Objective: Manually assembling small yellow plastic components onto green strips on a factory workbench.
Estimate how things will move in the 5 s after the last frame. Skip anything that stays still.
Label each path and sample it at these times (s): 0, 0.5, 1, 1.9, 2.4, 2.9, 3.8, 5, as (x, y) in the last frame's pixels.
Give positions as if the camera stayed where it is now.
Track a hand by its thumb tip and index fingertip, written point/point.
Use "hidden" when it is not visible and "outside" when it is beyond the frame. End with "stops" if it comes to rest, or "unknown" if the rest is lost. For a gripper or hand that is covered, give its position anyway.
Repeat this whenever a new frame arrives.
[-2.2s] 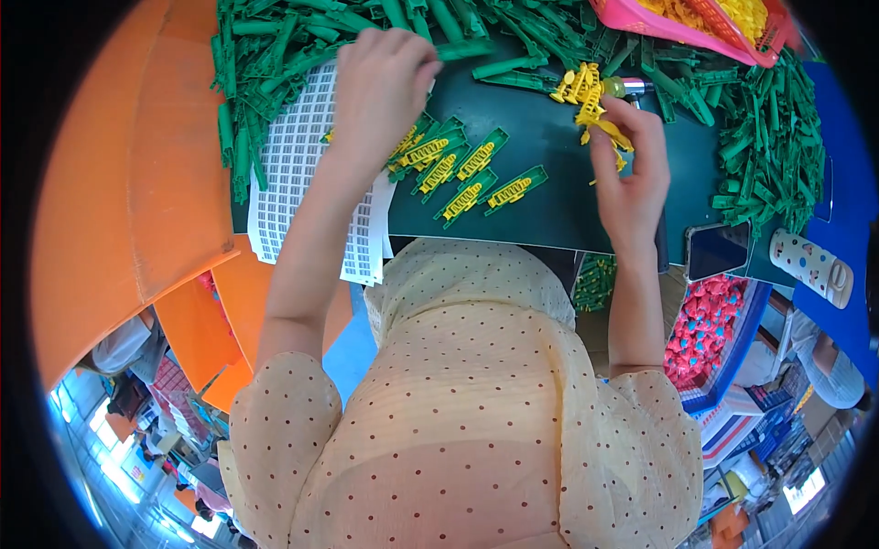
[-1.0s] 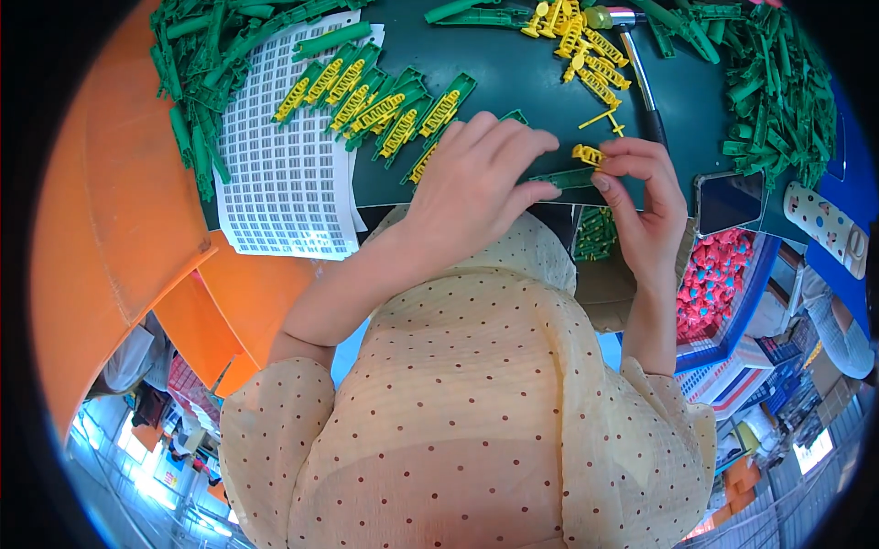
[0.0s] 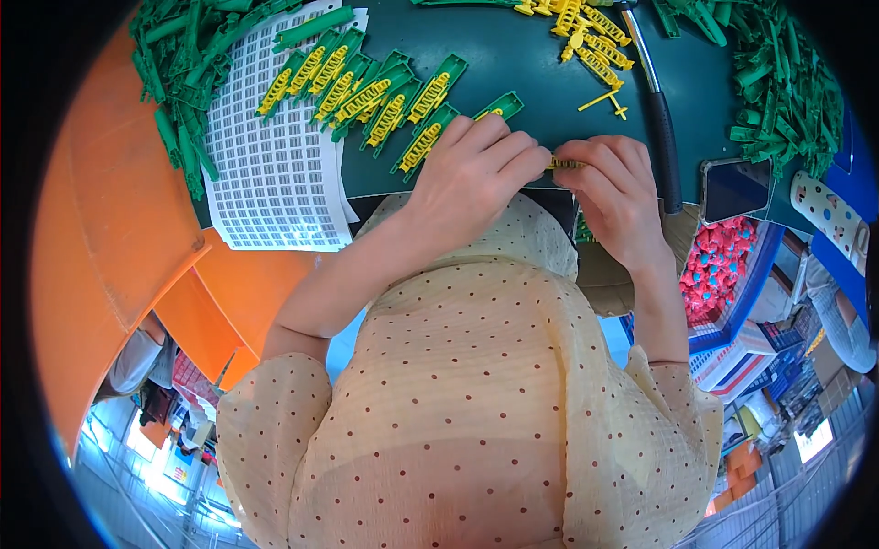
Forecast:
green plastic strip: (552, 167) (551, 168) (552, 163) (548, 168) (549, 161) (502, 147) (518, 112) (518, 112)
yellow ribbed plastic component: (563, 163) (562, 164) (560, 169) (555, 166) (555, 167) (501, 144) (507, 116) (507, 116)
green strip with yellow insert: (499, 110) (499, 110) (499, 110) (499, 110) (499, 110) (485, 122) (466, 108) (466, 108)
green plastic strip: hidden hidden hidden hidden hidden outside outside (580, 157)
yellow ribbed plastic component: (599, 69) (599, 69) (599, 69) (599, 69) (599, 69) (599, 69) (595, 67) (658, 110)
left hand: (520, 173)/(535, 161) (522, 175)/(539, 158) (521, 183)/(533, 174) (523, 171)/(540, 151) (523, 181)/(537, 168) (500, 107)/(497, 82) outside (537, 164)/(545, 151)
right hand: (571, 185)/(567, 176) (574, 183)/(570, 176) (565, 181)/(568, 162) (564, 182)/(563, 158) (564, 178)/(567, 161) (525, 153)/(520, 137) (591, 73)/(594, 57) (659, 114)/(678, 85)

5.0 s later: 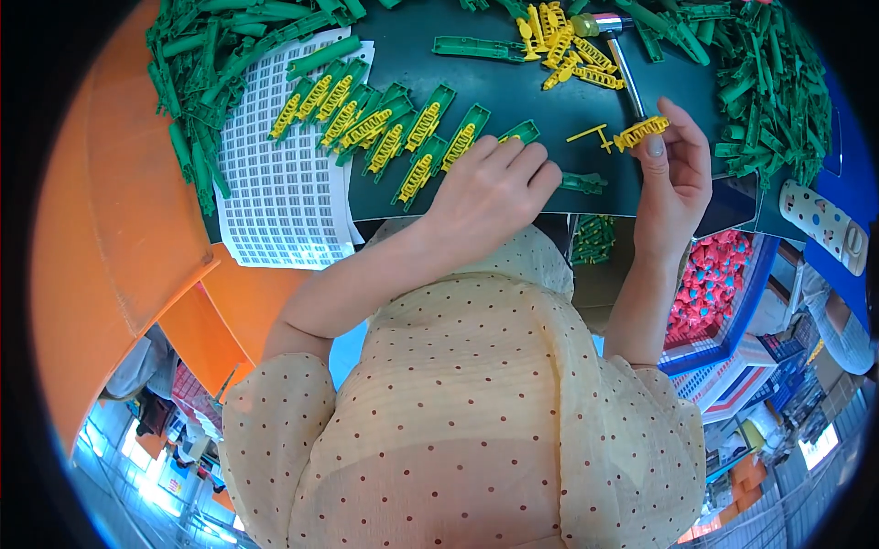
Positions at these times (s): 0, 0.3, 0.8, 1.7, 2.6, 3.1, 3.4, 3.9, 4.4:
green plastic strip: (570, 181) hidden hidden (551, 172) (571, 184) (557, 181) (581, 197) (558, 191) (552, 184)
yellow ribbed plastic component: (641, 133) (585, 177) (586, 180) (590, 165) (594, 166) (615, 160) (610, 179) (568, 190) (554, 183)
left hand: (530, 189)/(538, 176) (553, 188)/(567, 156) (553, 194)/(555, 159) (526, 178)/(538, 150) (547, 222)/(550, 197) (536, 167)/(563, 148) (550, 189)/(563, 172) (542, 195)/(557, 165) (539, 188)/(548, 170)
right hand: (643, 137)/(661, 108) (569, 197)/(605, 162) (557, 197)/(578, 153) (596, 185)/(606, 162) (594, 182)/(605, 164) (616, 177)/(629, 160) (608, 194)/(621, 174) (579, 206)/(586, 190) (567, 195)/(566, 181)

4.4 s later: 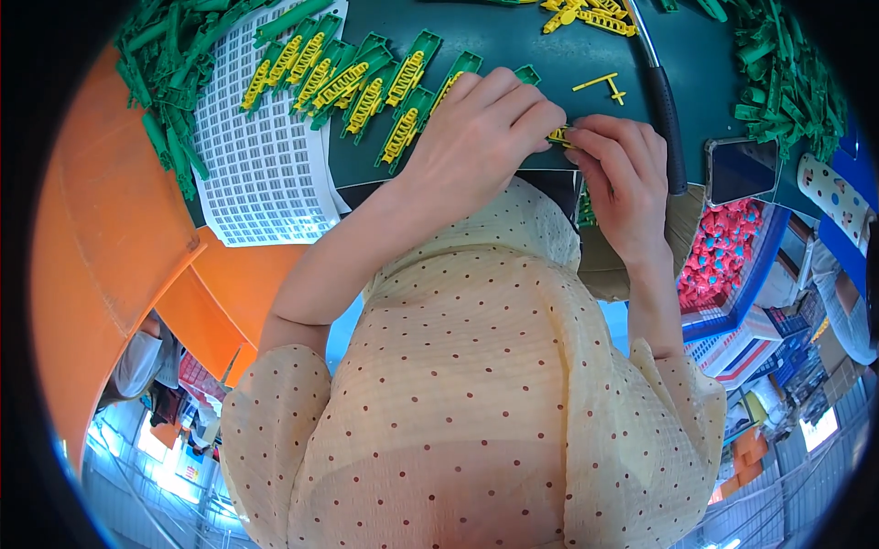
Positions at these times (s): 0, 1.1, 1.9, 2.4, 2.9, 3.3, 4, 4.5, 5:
green plastic strip: (558, 139) (564, 140) (517, 105) stops
yellow ribbed plastic component: (560, 136) (568, 141) (502, 100) stops
green plastic strip: outside outside (455, 2) (559, 145) (566, 126) (560, 129) (620, 120) (606, 138) (590, 160)
yellow ribbed plastic component: hidden (563, 19) (559, 20) (557, 22) (562, 23) (575, 29) (671, 93) (649, 123) (621, 132)
left hand: (543, 144)/(552, 123) (532, 153)/(542, 140) (429, 34)/(425, 10) (522, 164)/(527, 148) (530, 157)/(520, 142) (517, 137)/(506, 125) (570, 163)/(585, 154) (602, 165)/(603, 141) (564, 153)/(582, 112)
right hand: (574, 152)/(573, 136) (572, 154)/(571, 133) (571, 35)/(567, 20) (567, 34)/(563, 19) (568, 34)/(574, 27) (582, 39)/(582, 23) (672, 97)/(689, 67) (658, 132)/(668, 118) (616, 151)/(622, 122)

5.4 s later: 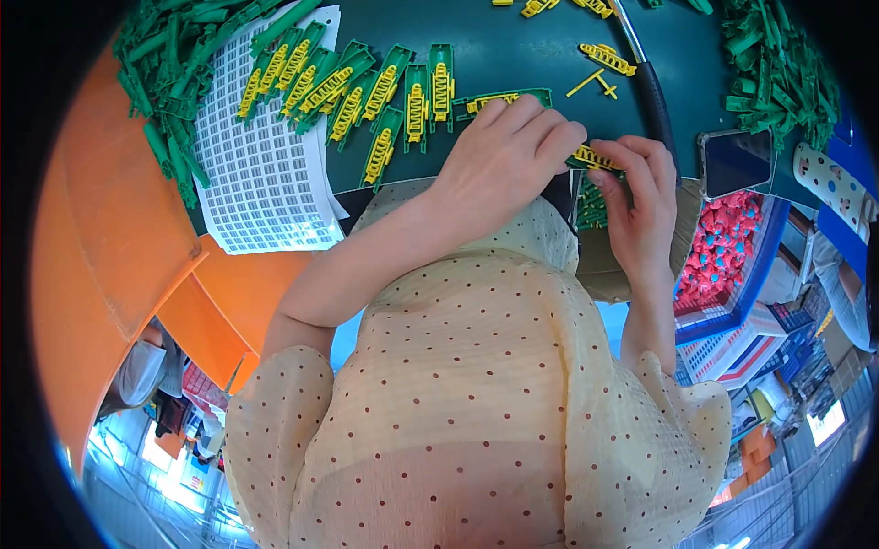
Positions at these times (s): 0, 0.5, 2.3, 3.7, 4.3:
green plastic strip: (582, 162) (563, 159) (563, 146) (564, 146) (570, 156)
yellow ribbed plastic component: (593, 158) (567, 155) (574, 150) (573, 151) (577, 160)
left hand: (556, 172)/(572, 140) (539, 163)/(551, 143) (526, 168)/(556, 149) (528, 165)/(557, 149) (534, 175)/(557, 155)
right hand: (598, 170)/(598, 145) (574, 168)/(572, 141) (581, 171)/(579, 159) (578, 172)/(574, 162) (578, 169)/(579, 153)

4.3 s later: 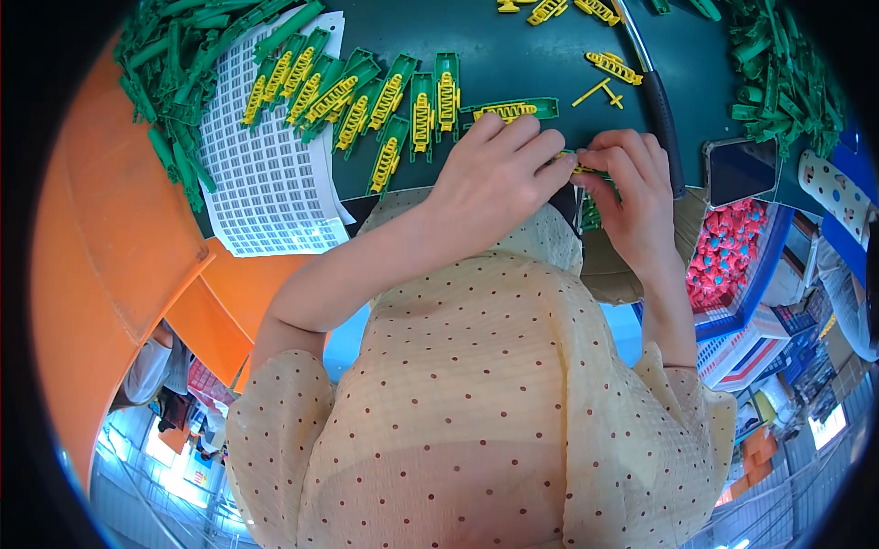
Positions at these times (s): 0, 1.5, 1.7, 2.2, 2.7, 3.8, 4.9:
green plastic strip: (512, 110) (512, 110) (512, 110) (512, 99) (504, 73) stops
yellow ribbed plastic component: (505, 111) (505, 111) (505, 111) (504, 103) (497, 80) stops
green plastic strip: (574, 163) (546, 131) (546, 131) (546, 125) (538, 59) stops
yellow ribbed plastic component: (581, 167) (537, 131) (537, 131) (536, 125) (531, 62) stops
green strip with yellow insert: (290, 29) (315, 7) outside (567, 151) (567, 120) (514, 95) (514, 95)
yellow ribbed plastic component: (614, 67) (623, 67) (646, 83) (654, 99) (633, 104) (663, 94) (614, 133)
green plastic strip: hidden hidden hidden hidden hidden outside (586, 127)
left hand: (538, 182)/(561, 163) (304, 14)/outside (306, 22)/outside (537, 180)/(555, 165) (526, 152)/(534, 125) (355, 16)/(331, 8) (565, 157)/(562, 134)
right hand: (582, 177)/(584, 161) (618, 76)/(620, 59) (633, 89)/(632, 74) (643, 108)/(640, 82) (623, 116)/(621, 92) (665, 102)/(647, 69) (626, 148)/(635, 128)

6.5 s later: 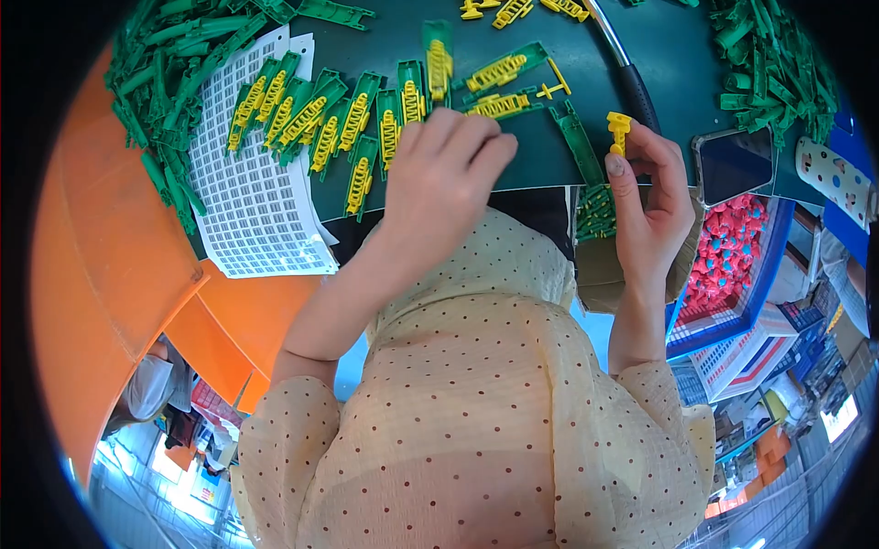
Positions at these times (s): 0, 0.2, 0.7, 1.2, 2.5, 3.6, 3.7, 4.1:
yellow ribbed plastic component: (618, 133) (631, 137) (583, 164) (548, 167) (545, 163) (497, 137) stops
green plastic strip: (577, 141) (586, 156) (557, 167) (539, 168) (538, 160) (511, 134) stops
green plastic strip: (334, 12) (334, 12) (334, 12) (334, 12) (334, 12) (526, 183) (530, 176) (543, 151)
yellow ribbed plastic component: (512, 11) (512, 11) (512, 11) (512, 11) (512, 11) (513, 10) (512, 9) (537, 4)
left hand: (490, 170)/(506, 147) (542, 169)/(565, 148) (534, 185)/(546, 142) (536, 180)/(537, 148) (526, 181)/(540, 167) (479, 186)/(510, 164) (505, 208)/(529, 190) (518, 193)/(524, 164)
right hand: (606, 156)/(622, 125) (613, 158)/(633, 130) (590, 178)/(588, 150) (566, 178)/(556, 151) (560, 179)/(554, 158) (530, 16)/(517, 1) (532, 16)/(526, 6) (554, 27)/outside

